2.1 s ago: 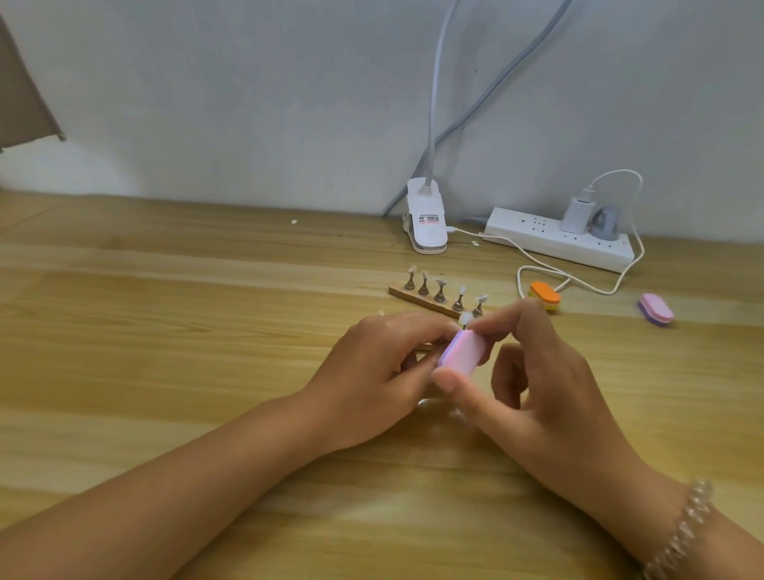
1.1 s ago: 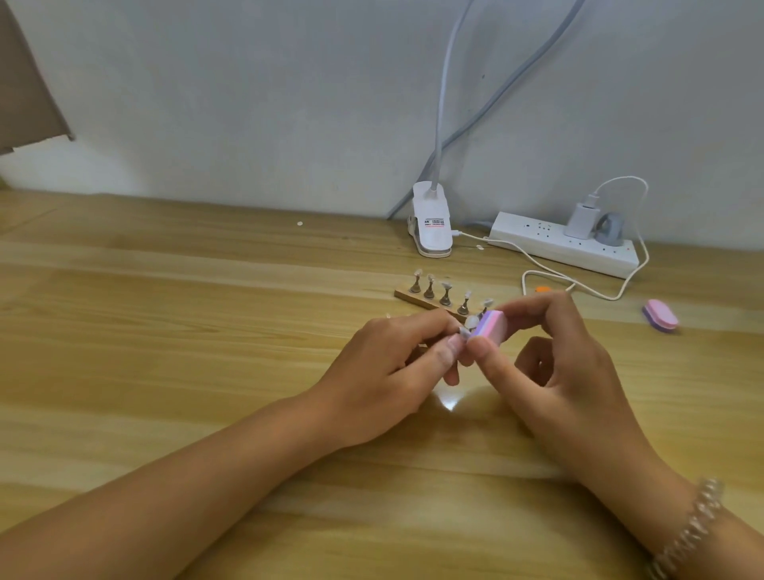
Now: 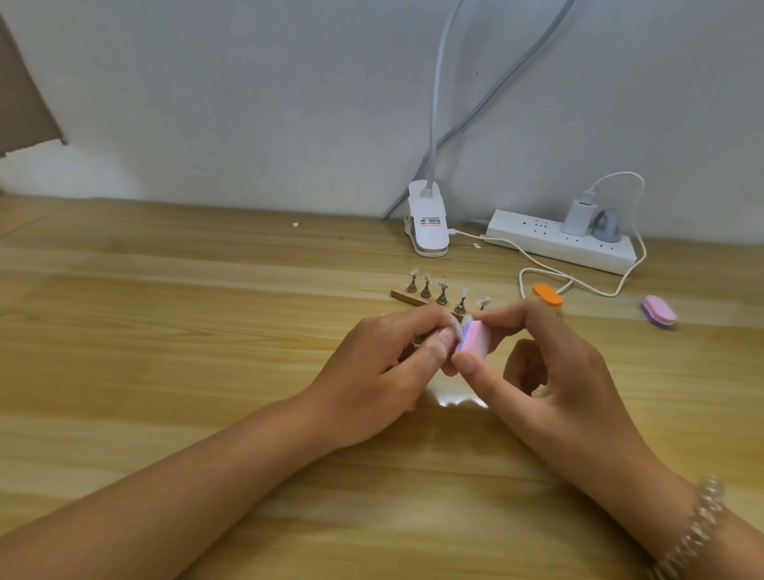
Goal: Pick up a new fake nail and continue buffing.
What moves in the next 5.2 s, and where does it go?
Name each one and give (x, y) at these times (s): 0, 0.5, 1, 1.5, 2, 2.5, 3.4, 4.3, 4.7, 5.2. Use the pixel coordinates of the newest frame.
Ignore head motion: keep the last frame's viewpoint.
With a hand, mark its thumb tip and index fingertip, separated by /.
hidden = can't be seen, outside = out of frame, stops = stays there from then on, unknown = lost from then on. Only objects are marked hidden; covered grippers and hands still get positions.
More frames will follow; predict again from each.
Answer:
pink and purple nail buffer: (473, 340) (484, 330) (476, 338) (469, 348) (486, 331) (476, 339) (478, 337) (479, 352) (474, 362) (479, 352)
left hand: (448, 329)/(457, 356) (451, 337)/(462, 358) (451, 337)/(465, 355) (447, 339)/(470, 337) (453, 345)/(469, 357) (451, 344)/(471, 348) (451, 333)/(470, 332) (451, 351)/(462, 366) (453, 348)/(463, 367) (458, 353)/(469, 382)
right hand: (451, 358)/(477, 332) (466, 349)/(490, 321) (457, 358)/(485, 332) (448, 362)/(479, 335) (472, 349)/(495, 322) (456, 359)/(487, 329) (459, 363)/(489, 326) (454, 376)/(485, 339) (450, 384)/(476, 349) (450, 370)/(483, 344)

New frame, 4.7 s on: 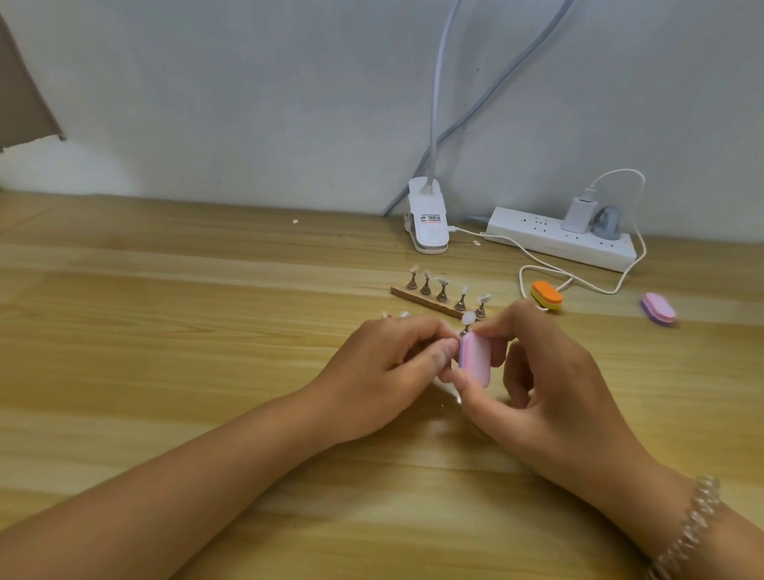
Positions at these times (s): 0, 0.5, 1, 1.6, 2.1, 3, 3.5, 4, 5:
pink and purple nail buffer: (474, 359) (479, 348) (469, 365) (502, 323) (466, 354) (486, 329) (485, 329) (474, 341) (470, 347)
left hand: (453, 345)/(463, 364) (458, 349)/(469, 378) (448, 342)/(461, 366) (441, 334)/(461, 349) (448, 347)/(456, 354) (445, 344)/(466, 354) (451, 345)/(466, 355) (450, 345)/(471, 351) (448, 348)/(468, 342)
right hand: (451, 380)/(476, 345) (450, 366)/(483, 340) (443, 389)/(475, 353) (480, 334)/(512, 317) (445, 375)/(476, 341) (463, 343)/(495, 318) (462, 348)/(495, 324) (455, 365)/(489, 333) (448, 362)/(483, 337)

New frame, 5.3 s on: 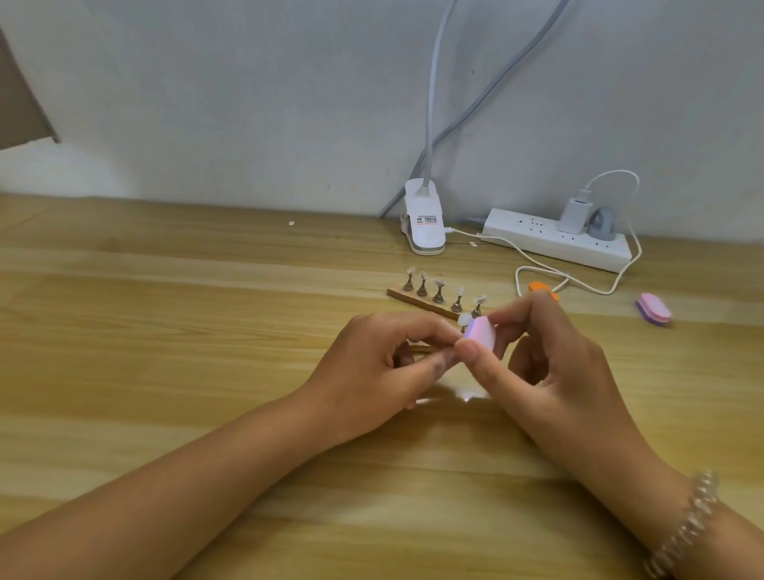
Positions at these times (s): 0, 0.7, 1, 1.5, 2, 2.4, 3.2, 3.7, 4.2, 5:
pink and purple nail buffer: (480, 335) (465, 346) (466, 345) (479, 329) (468, 344) (464, 354) (467, 343) (467, 351) (480, 337) (467, 351)
left hand: (454, 355)/(471, 354) (444, 340)/(463, 347) (443, 336)/(462, 344) (441, 328)/(465, 338) (445, 327)/(463, 344) (445, 333)/(465, 345) (444, 334)/(465, 357) (443, 342)/(461, 367) (445, 338)/(465, 360) (444, 345)/(470, 358)
right hand: (451, 346)/(488, 332) (439, 368)/(477, 334) (442, 367)/(474, 336) (454, 351)/(482, 318) (450, 374)/(467, 332) (449, 379)/(459, 334) (447, 366)/(461, 325) (448, 372)/(465, 338) (453, 355)/(485, 329) (440, 372)/(471, 340)

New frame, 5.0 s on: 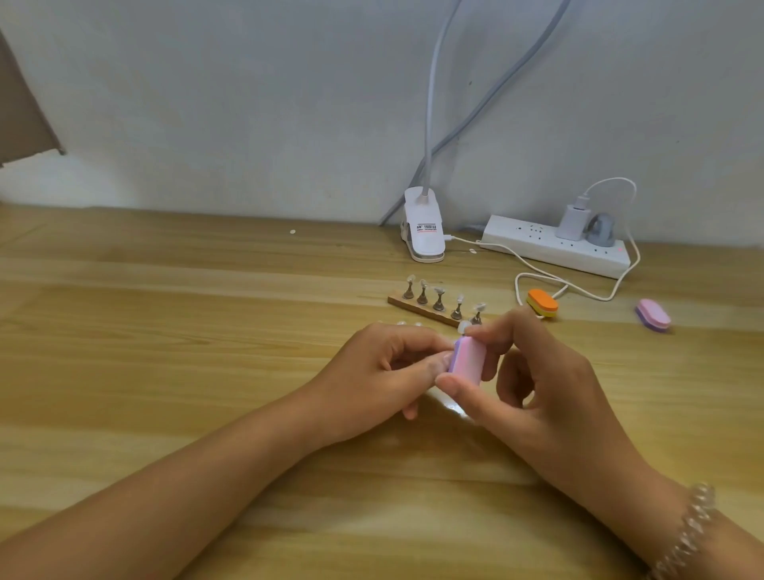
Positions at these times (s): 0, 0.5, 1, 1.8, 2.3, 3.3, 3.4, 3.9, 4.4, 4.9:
pink and purple nail buffer: (467, 360) (466, 365) (476, 351) (471, 352) (472, 349) (466, 359) (479, 338) (467, 360) (486, 337) (466, 353)
left hand: (444, 353)/(470, 367) (442, 356)/(470, 363) (446, 356)/(464, 382) (445, 357)/(465, 370) (449, 362)/(462, 369) (456, 372)/(467, 365) (458, 362)/(465, 363) (448, 364)/(462, 362) (458, 363)/(467, 364) (449, 364)/(467, 362)
right hand: (440, 381)/(470, 349) (445, 386)/(471, 350) (449, 367)/(476, 343) (448, 365)/(475, 345) (446, 367)/(474, 347) (446, 376)/(462, 347) (463, 357)/(476, 334) (445, 378)/(471, 351) (467, 352)/(487, 333) (443, 370)/(464, 341)

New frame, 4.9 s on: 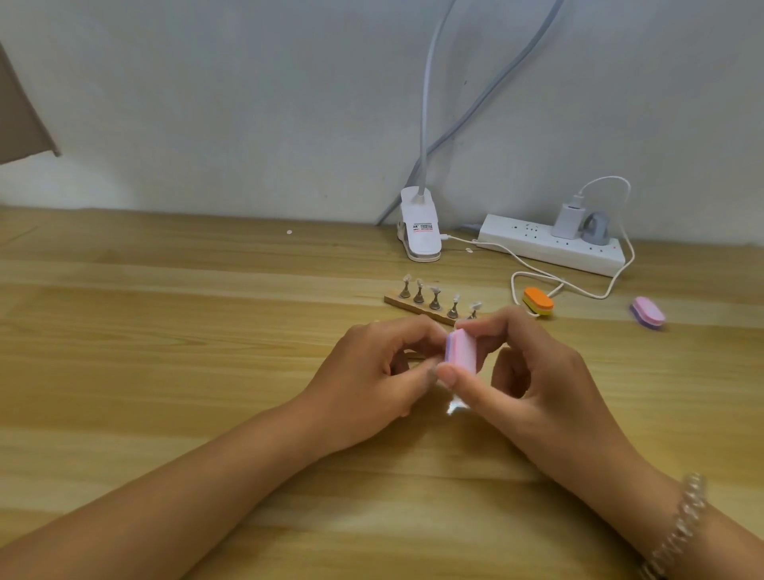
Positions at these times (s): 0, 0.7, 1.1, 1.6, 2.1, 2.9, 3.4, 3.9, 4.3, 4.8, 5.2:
pink and purple nail buffer: (461, 352) (472, 336) (473, 337) (458, 354) (475, 336) (455, 351) (470, 421) (470, 421) (469, 404) (466, 353) (465, 357)
translucent white fake nail: hidden (453, 344) (453, 346) (452, 345) (452, 345) (448, 333) (446, 326) (456, 342) (441, 322) (451, 337) (450, 338)
left hand: (445, 362)/(462, 361) (445, 353)/(458, 360) (443, 354)/(460, 359) (443, 358)/(459, 357) (447, 355)/(459, 357) (438, 351)/(454, 353) (441, 334)/(456, 333) (446, 350)/(450, 326) (437, 333)/(445, 327) (446, 347)/(453, 344) (448, 349)/(452, 346)
right hand: (438, 368)/(459, 339) (454, 357)/(474, 328) (454, 355)/(474, 327) (438, 373)/(453, 339) (449, 354)/(469, 326) (442, 372)/(448, 332) (447, 368)/(467, 343) (453, 362)/(451, 332) (450, 406)/(461, 390) (466, 356)/(473, 335) (469, 352)/(475, 341)

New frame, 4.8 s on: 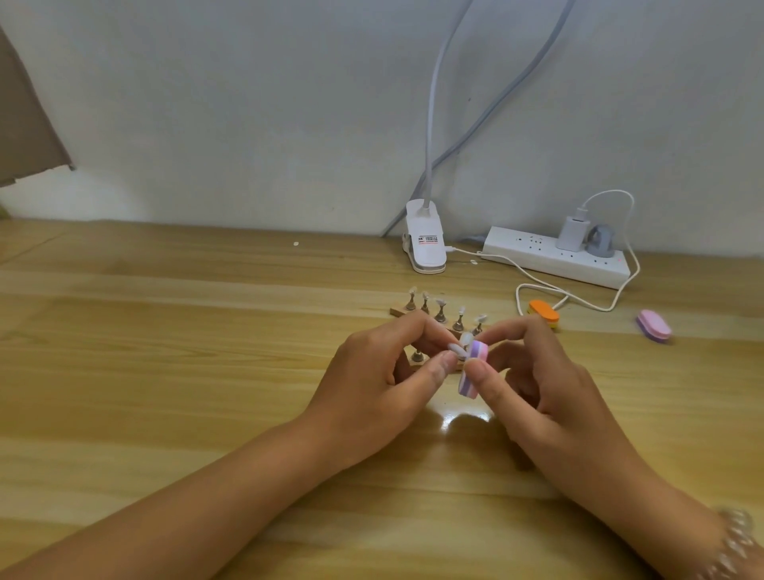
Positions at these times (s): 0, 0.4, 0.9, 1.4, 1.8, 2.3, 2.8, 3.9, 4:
pink and purple nail buffer: (473, 367) (471, 371) (480, 365) (485, 360) (479, 370) (473, 377) (473, 378) (526, 376) (522, 383)
left hand: (452, 360)/(460, 358) (455, 362)/(459, 359) (459, 369)/(465, 366) (460, 369)/(462, 366) (460, 371)/(464, 368) (459, 364)/(459, 363) (457, 367)/(460, 366) (453, 357)/(469, 344) (457, 363)/(471, 342)
right hand: (473, 370)/(480, 349) (476, 366)/(481, 354) (486, 360)/(490, 354) (492, 353)/(498, 349) (485, 356)/(489, 353) (477, 367)/(484, 360) (473, 368)/(482, 361) (510, 370)/(510, 359) (474, 368)/(497, 361)

